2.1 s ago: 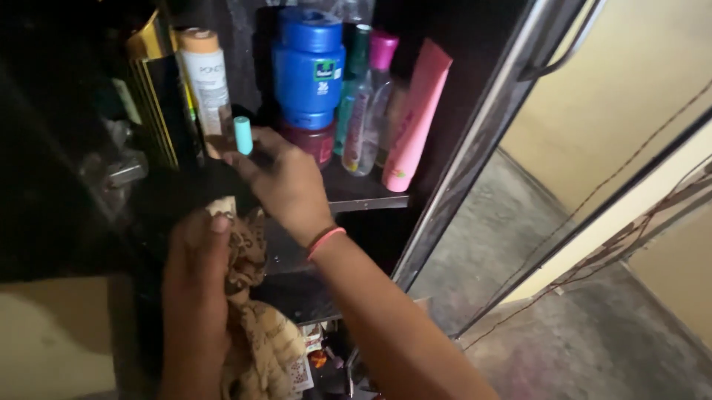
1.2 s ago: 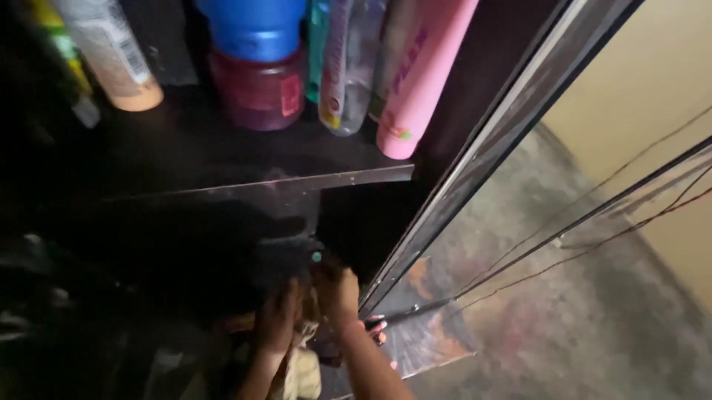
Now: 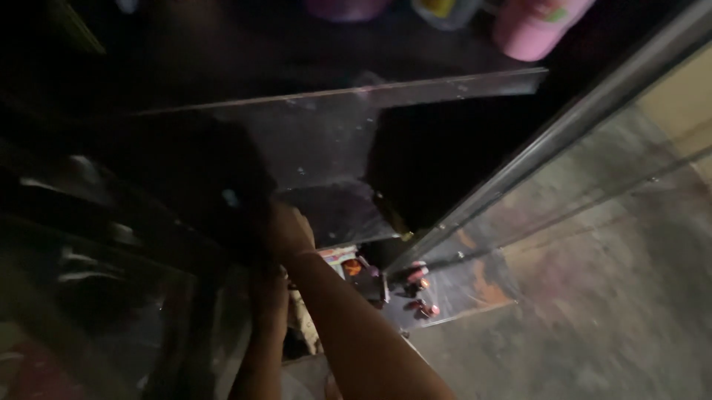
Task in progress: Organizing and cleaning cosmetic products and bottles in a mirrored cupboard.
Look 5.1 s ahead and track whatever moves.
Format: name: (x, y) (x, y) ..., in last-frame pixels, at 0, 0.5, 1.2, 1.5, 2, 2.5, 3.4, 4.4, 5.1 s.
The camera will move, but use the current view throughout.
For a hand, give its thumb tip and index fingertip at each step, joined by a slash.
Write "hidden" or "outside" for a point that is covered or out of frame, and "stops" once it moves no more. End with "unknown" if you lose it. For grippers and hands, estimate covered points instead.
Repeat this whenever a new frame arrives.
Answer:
beige printed cloth: (303, 322) (371, 344) (406, 330) (411, 335) (497, 349) outside outside (331, 303) (345, 312)
red nail polish with turquoise cap: (233, 201) (233, 201) (233, 201) (233, 201) (233, 201) (233, 201) (233, 201) (233, 201) (296, 178)
nail polish with rose-gold cap: (428, 311) (428, 311) (428, 311) (439, 301) (489, 348) (570, 385) (404, 306) (379, 190) (431, 198)
left hand: (281, 261)/(279, 262) (388, 326)/(390, 329) (432, 327)/(425, 318) (437, 327)/(425, 314) (528, 367)/(525, 346) outside (391, 328)/(391, 302) (306, 227)/(282, 212) (335, 211)/(315, 194)
right hand: (262, 218)/(268, 217) (425, 333)/(419, 320) (464, 325)/(480, 314) (462, 309)/(467, 305) (520, 370)/(517, 354) outside (407, 313)/(408, 299) (366, 211)/(375, 204) (422, 292)/(425, 273)

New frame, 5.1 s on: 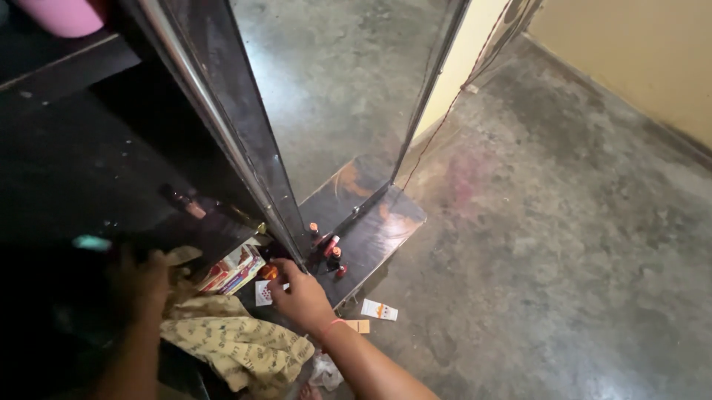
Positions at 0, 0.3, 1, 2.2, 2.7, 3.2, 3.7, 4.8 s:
beige printed cloth: (236, 342) (251, 339) (247, 332) (228, 329) (236, 332) (284, 318) (298, 320) (300, 304)
red nail polish with turquoise cap: (98, 243) (166, 212) (164, 197) (193, 181) stops
yellow-gold henna cone: (243, 218) (243, 218) (243, 218) (243, 218) (243, 218) (243, 218) (243, 218) (262, 239)
left hand: (160, 254)/(130, 247) (200, 238)/(175, 220) (218, 242)/(214, 223) (206, 220)/(185, 203) (192, 218)/(182, 210) (213, 259)/(215, 255) (310, 295)/(320, 298) (255, 283)/(267, 269)
right hand: (271, 284)/(272, 263) (260, 285)/(262, 264) (206, 249)/(209, 232) (199, 210)/(207, 202) (199, 222)/(203, 202) (208, 271)/(217, 247) (334, 292)/(333, 285) (285, 284)/(278, 245)

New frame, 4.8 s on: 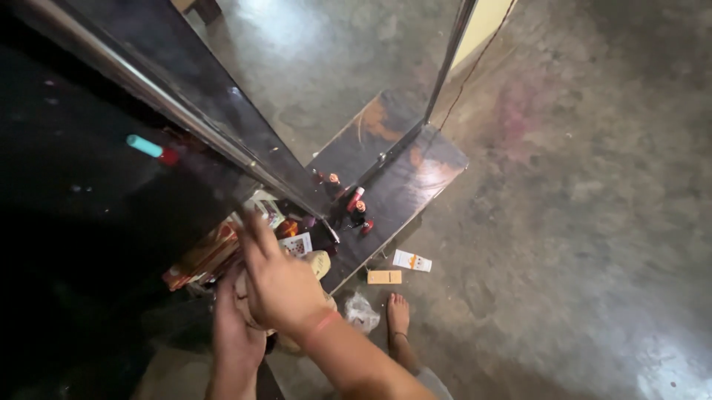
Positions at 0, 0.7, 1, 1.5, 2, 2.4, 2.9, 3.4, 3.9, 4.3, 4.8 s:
beige printed cloth: (284, 291) (308, 316) (284, 334) (294, 345) outside (319, 372) (415, 362) outside outside outside outside
yellow-gold henna cone: (236, 217) (215, 289) (165, 298) (258, 321) (302, 322) (323, 329) (455, 354) outside outside outside outside
left hand: (226, 270)/(246, 250) (228, 299)/(245, 285) (166, 294)/(194, 282) (252, 335)/(261, 330) (308, 354)/(319, 350) (304, 318)/(312, 305) (432, 342)/(433, 341) outside outside outside outside
right hand: (253, 277)/(244, 229) (244, 357)/(240, 291) (193, 351)/(200, 295) (266, 336)/(268, 330) (308, 339)/(311, 331) (333, 341)/(335, 329) (447, 372)/(448, 362) outside outside outside outside

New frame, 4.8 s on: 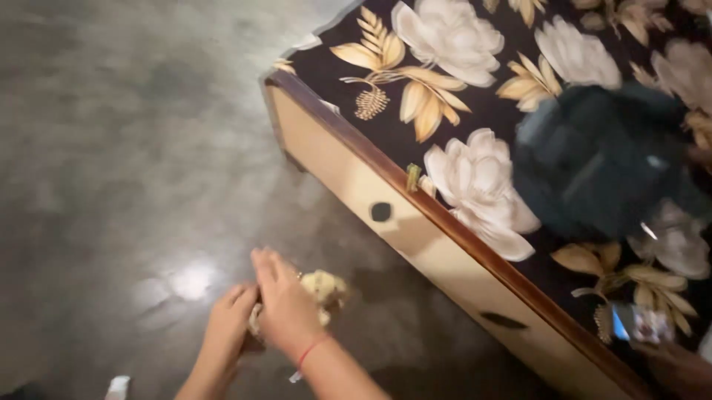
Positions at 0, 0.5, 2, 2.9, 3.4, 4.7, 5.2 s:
beige printed cloth: (311, 294) outside outside outside outside outside outside
left hand: (251, 289)/(264, 293) outside outside outside outside unknown
right hand: (266, 294)/(259, 254) outside outside outside outside unknown

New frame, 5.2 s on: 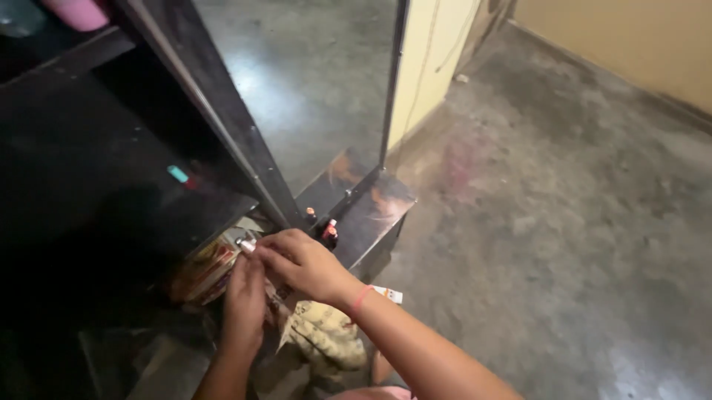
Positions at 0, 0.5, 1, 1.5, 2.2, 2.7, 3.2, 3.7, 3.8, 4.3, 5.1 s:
beige printed cloth: (317, 331) (250, 299) (259, 270) (266, 278) (255, 276) (255, 267) (254, 269) (255, 264) (256, 266) (266, 267) (304, 287)
left hand: (255, 257)/(267, 246) (192, 208)/(193, 201) (216, 186)/(182, 179) (231, 193)/(204, 182) (205, 190)/(181, 184) (222, 185)/(209, 180) (217, 184)/(197, 175) (218, 182)/(196, 173) (223, 184)/(205, 176) (225, 197)/(216, 195) (297, 277)/(300, 274)
right hand: (264, 254)/(260, 248) (194, 217)/(198, 206) (274, 239)/(272, 229) (275, 246)/(271, 236) (285, 265)/(280, 261) (291, 269)/(285, 264) (297, 279)/(292, 276) (299, 283)/(295, 279) (300, 282)/(296, 278) (308, 283)/(303, 277) (328, 268)/(323, 263)

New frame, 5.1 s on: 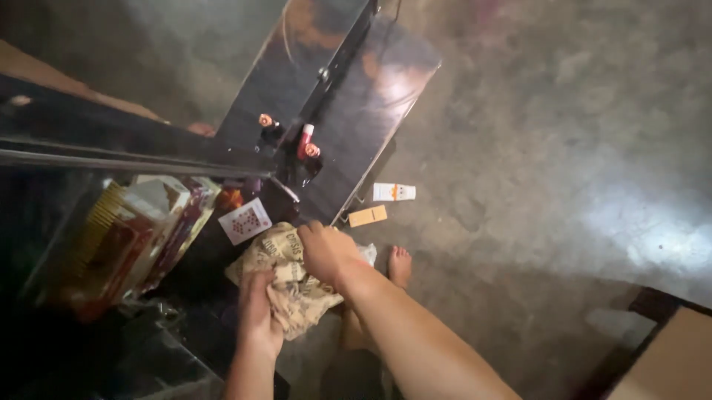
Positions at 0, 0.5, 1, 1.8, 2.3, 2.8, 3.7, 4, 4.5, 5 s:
beige printed cloth: (284, 278) (292, 272) (295, 248) (490, 375) outside outside outside outside (191, 285) (208, 270)
dark maroon cosmetic bottle: (300, 223) hidden hidden (395, 263) (423, 247) (370, 301) (337, 253) (210, 291) hidden hidden
left hand: (268, 270)/(273, 257) (280, 273)/(278, 263) (263, 269)/(269, 251) (409, 331)/(452, 314) (372, 358)/(421, 338) unknown
right hand: (311, 249)/(303, 237) (300, 226)/(299, 220) (283, 287)/(286, 278) outside/(465, 387) outside outside unknown

